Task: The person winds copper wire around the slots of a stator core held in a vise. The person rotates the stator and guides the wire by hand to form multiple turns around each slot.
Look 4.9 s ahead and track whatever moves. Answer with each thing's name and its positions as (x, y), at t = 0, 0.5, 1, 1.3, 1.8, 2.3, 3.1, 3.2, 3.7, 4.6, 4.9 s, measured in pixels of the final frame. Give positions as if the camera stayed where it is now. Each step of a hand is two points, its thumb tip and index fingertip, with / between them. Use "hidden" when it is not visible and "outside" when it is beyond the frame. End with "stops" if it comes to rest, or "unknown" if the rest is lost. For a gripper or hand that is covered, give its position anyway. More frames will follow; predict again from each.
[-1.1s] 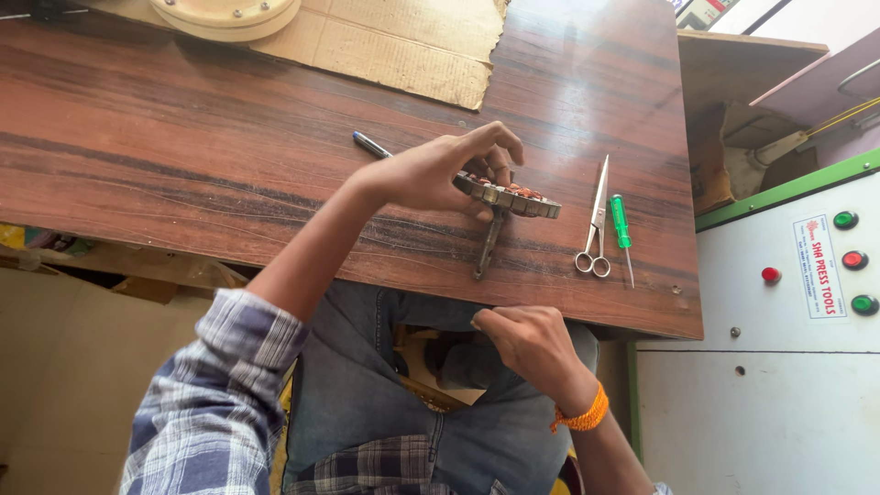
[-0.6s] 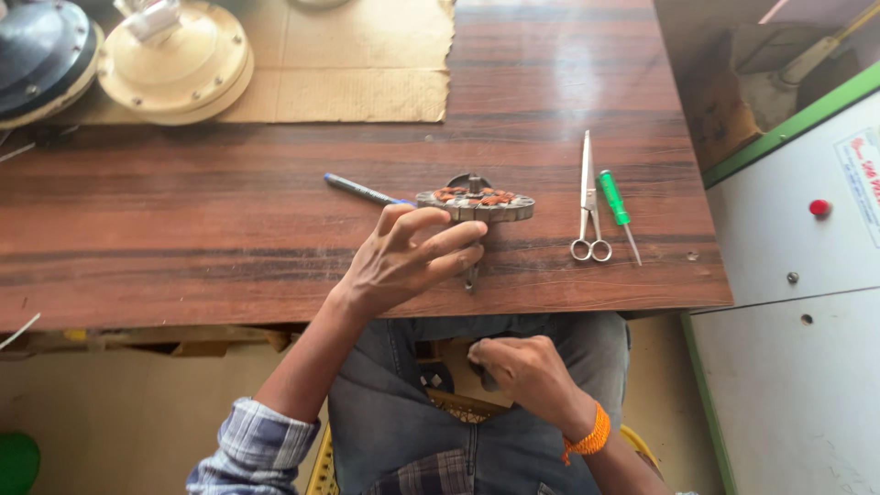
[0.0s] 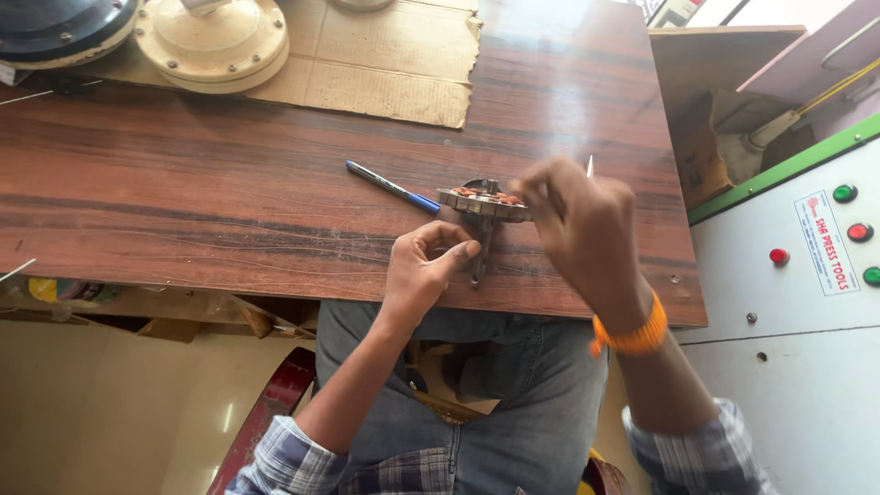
copper-wound stator core with shaft: (487, 202) (495, 203) (502, 211) (500, 209) (503, 207) (494, 204) (497, 202) (496, 202) (501, 210) stops
thin copper wire: hidden (508, 166) (567, 173) (592, 181) hidden hidden (529, 171) (538, 173) (593, 178) (542, 255) hidden
left hand: (478, 246)/(476, 244) (492, 220)/(490, 221) (501, 227)/(517, 160) (495, 226)/(516, 174) (497, 221)/(515, 188) (479, 258)/(481, 254) (488, 226)/(484, 223) (488, 224)/(481, 220) (488, 224)/(516, 160) (497, 216)/(512, 189) (494, 216)/(513, 192)
right hand: (520, 187)/(532, 193) (518, 141)/(528, 139) (605, 145)/(613, 146) (658, 163)/(662, 167) (489, 344)/(501, 337) (502, 368)/(503, 362) (542, 146)/(551, 145) (561, 149)/(568, 148) (662, 152)/(662, 158) (569, 296)/(571, 297) (561, 323)/(563, 324)

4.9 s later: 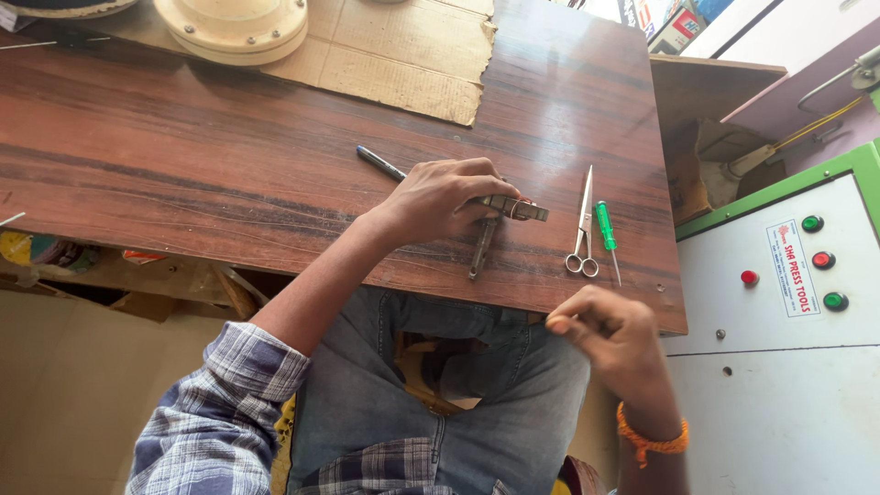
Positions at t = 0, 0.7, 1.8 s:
right hand: (553, 321)/(555, 322) (494, 359)/(497, 354) (463, 383)/(457, 380)

